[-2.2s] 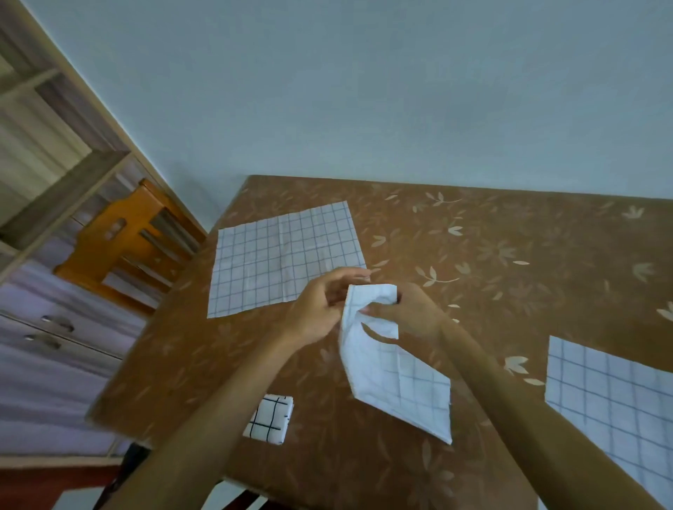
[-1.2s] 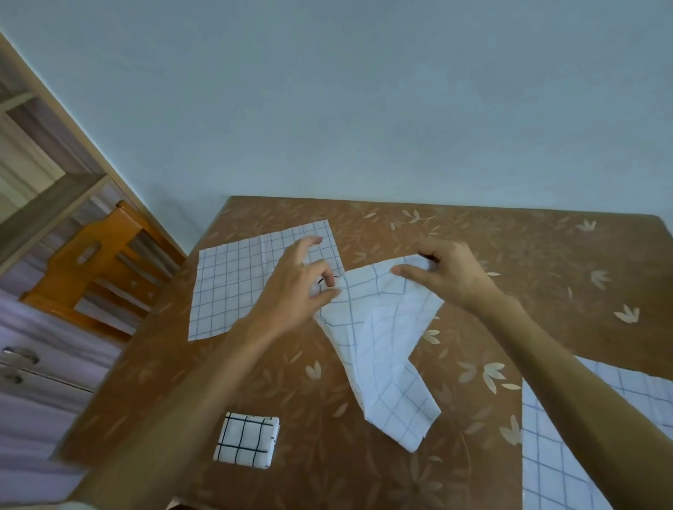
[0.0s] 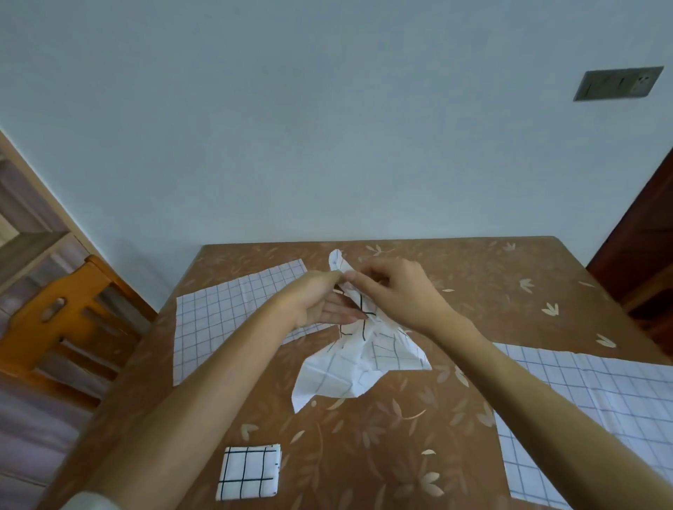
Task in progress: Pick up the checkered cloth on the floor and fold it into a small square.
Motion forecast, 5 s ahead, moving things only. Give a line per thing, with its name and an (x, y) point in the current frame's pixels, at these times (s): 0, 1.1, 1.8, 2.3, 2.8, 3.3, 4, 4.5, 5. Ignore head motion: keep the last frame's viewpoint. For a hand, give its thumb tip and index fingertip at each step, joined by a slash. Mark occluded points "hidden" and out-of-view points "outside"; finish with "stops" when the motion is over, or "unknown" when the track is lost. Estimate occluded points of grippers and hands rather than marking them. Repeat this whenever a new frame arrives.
white checkered cloth: (357, 347) (383, 358) (392, 419) (398, 396) (392, 399) (401, 416) stops
left hand: (349, 276)/(357, 290) (327, 394)/(324, 414) (305, 402)/(303, 386) (302, 390)/(292, 383) (292, 372)/(286, 369) (311, 399)/(303, 403) (410, 429)/(402, 406) (386, 420)/(374, 396) (377, 397)/(376, 383)
right hand: (350, 273)/(365, 292) (463, 331)/(450, 317) (487, 412)/(487, 394) (480, 369)/(483, 381) (476, 372)/(476, 375) (474, 381)/(479, 394) (412, 416)/(409, 390) (451, 384)/(447, 364) (436, 379)/(444, 380)

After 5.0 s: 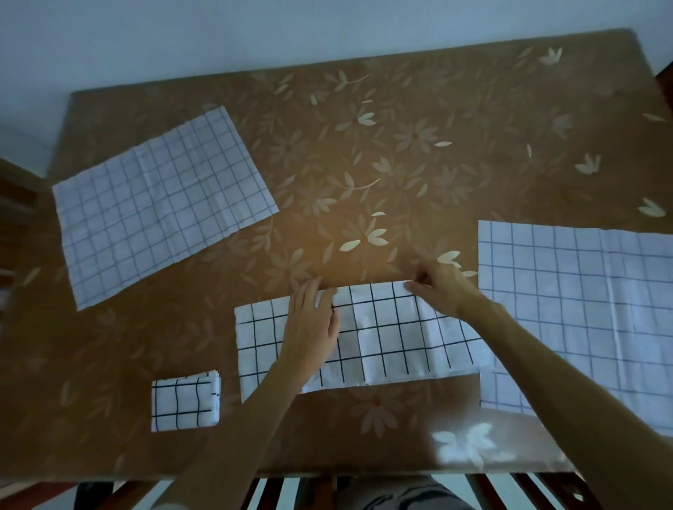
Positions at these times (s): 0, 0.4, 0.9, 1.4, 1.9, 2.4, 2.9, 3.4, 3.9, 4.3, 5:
white checkered cloth: (360, 336) (379, 340) (360, 397) (338, 423) (325, 375) (329, 368) (321, 370) (329, 367) stops
left hand: (331, 311)/(331, 292) (352, 359)/(355, 330) (346, 460)/(349, 408) (308, 438)/(320, 446) (309, 409)/(306, 400) (306, 400)/(310, 422) (313, 416)/(287, 404) (317, 412)/(289, 402) (320, 442)/(306, 412) (322, 442)/(306, 417) (333, 400)/(315, 363)
right hand: (409, 284)/(419, 285) (453, 325)/(456, 332) (433, 404)/(438, 401) (426, 446)/(394, 424) (372, 370)/(400, 397) (374, 355)/(397, 375) (363, 354)/(371, 361) (384, 369)/(380, 354) (376, 396)/(376, 357) (377, 399)/(376, 361) (391, 396)/(385, 361)

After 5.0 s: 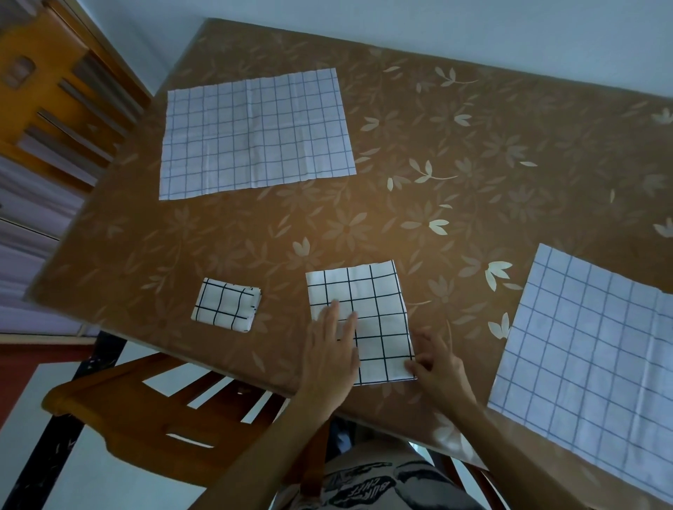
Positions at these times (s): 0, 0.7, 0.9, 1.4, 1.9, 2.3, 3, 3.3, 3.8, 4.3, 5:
white checkered cloth: (360, 323) (355, 319) (360, 324) (359, 322) (362, 328) (362, 343) (367, 329) (368, 328) (362, 333) (369, 329) (367, 325)
left hand: (356, 348)/(351, 311) (365, 363)/(349, 317) (354, 369)/(338, 323) (358, 404)/(358, 369) (347, 380)/(349, 372) (309, 370)/(325, 354) (325, 342)/(318, 309) (326, 330)/(322, 308) (325, 333)/(323, 312) (360, 332)/(365, 308) (360, 334)/(363, 299)
right hand: (410, 363)/(414, 331) (364, 325)/(368, 295) (384, 312)/(391, 280) (409, 365)/(411, 354) (403, 398)/(400, 376) (409, 404)/(403, 376) (406, 344)/(407, 351) (411, 336)/(412, 346) (404, 335)/(410, 341) (408, 333)/(413, 338) (370, 334)/(383, 307)

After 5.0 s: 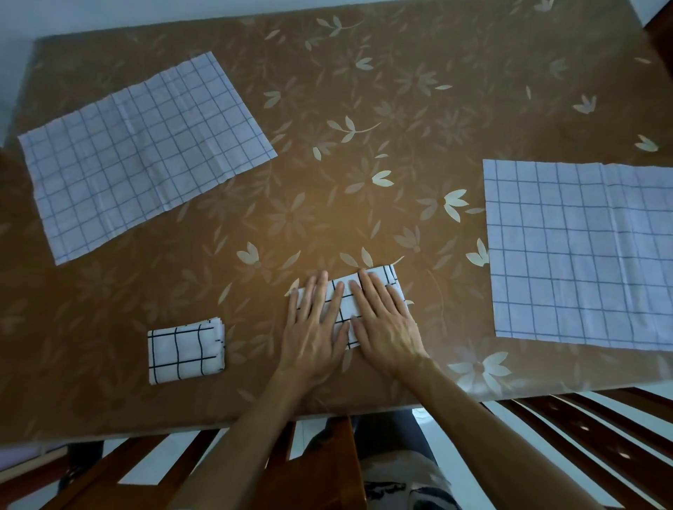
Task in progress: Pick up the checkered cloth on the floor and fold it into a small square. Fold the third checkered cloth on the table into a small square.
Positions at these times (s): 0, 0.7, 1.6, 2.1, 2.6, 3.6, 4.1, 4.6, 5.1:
white checkered cloth: (349, 308) (355, 311) (378, 329) (387, 326) (388, 346) (378, 330) (372, 331) (380, 332) (370, 330)
left hand: (346, 320)/(335, 283) (354, 294)/(341, 272) (360, 337)/(359, 316) (361, 339)/(370, 316) (360, 332)/(363, 330) (381, 349)/(377, 309) (360, 354)/(354, 313) (384, 353)/(380, 322) (469, 356)/(471, 344)
right hand: (356, 315)/(359, 283) (405, 322)/(410, 332) (406, 338)/(403, 332) (423, 343)/(413, 338) (418, 343)/(419, 331) (392, 346)/(393, 310) (395, 345)/(402, 310) (426, 346)/(414, 317) (552, 374)/(530, 342)

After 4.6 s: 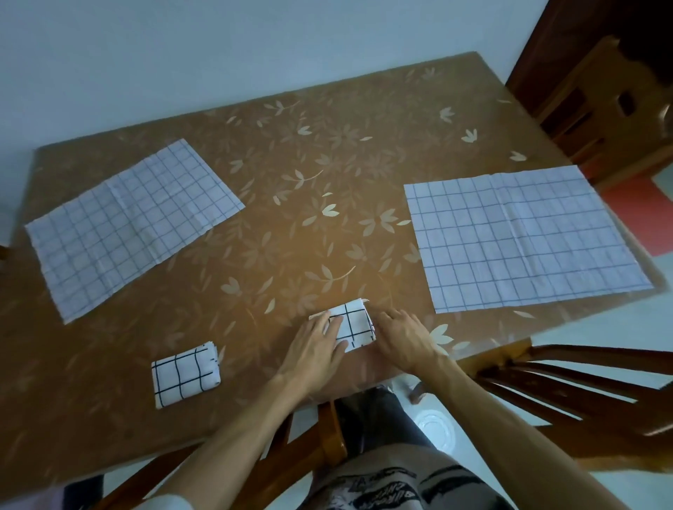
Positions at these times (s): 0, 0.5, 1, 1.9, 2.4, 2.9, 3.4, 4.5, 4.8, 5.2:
white checkered cloth: (515, 238) (515, 238) (515, 238) (515, 238) (515, 238) (522, 243) (552, 247) (530, 290) (504, 295) (490, 291)
left hand: (345, 337)/(341, 316) (403, 321)/(406, 314) (588, 331)/(583, 328) (618, 285)/(593, 252) (616, 287)/(581, 257) (635, 297)/(608, 268) outside/(656, 276) (521, 333)/(521, 335) (472, 334)/(484, 343) (443, 301)/(440, 306)
right hand: (377, 326)/(367, 307) (465, 323)/(449, 305) outside/(636, 321) (663, 282)/(655, 263) (626, 266)/(633, 272) (642, 270)/(635, 276) outside/(652, 247) (627, 234)/(599, 202) (577, 242)/(565, 222) (545, 287)/(524, 267)

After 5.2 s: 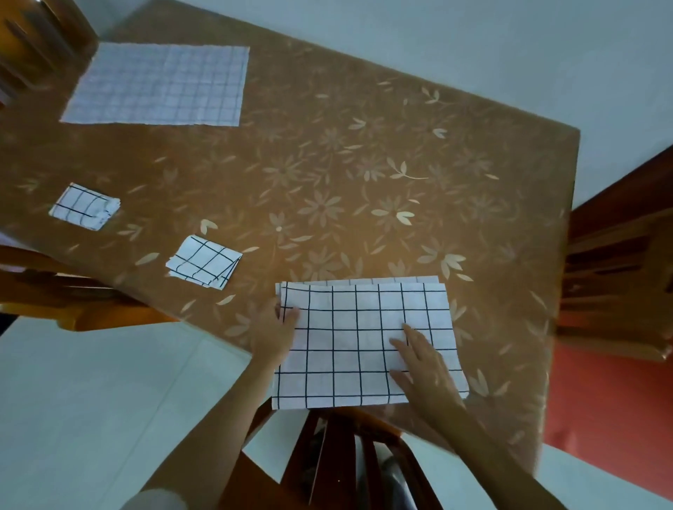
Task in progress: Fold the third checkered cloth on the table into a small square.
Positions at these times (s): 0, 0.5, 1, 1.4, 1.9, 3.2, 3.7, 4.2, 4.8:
white checkered cloth: (363, 342) (363, 337) (361, 338) (361, 336) (360, 335) (388, 346) (422, 398) (431, 402) (420, 375)
left hand: (297, 308)/(292, 310) (340, 368)/(338, 336) (338, 369)/(330, 336) (348, 366)/(344, 330) (322, 359)/(313, 320) (392, 433)/(401, 386) (359, 411)/(389, 378) (385, 414)/(395, 411) (370, 382)/(369, 387)
right hand: (395, 373)/(393, 340) (384, 364)/(386, 326) (388, 362)/(386, 325) (376, 353)/(376, 320) (398, 349)/(412, 320) (407, 419)/(396, 399) (490, 455)/(477, 435) (496, 437)/(477, 440) (488, 415)/(489, 419)

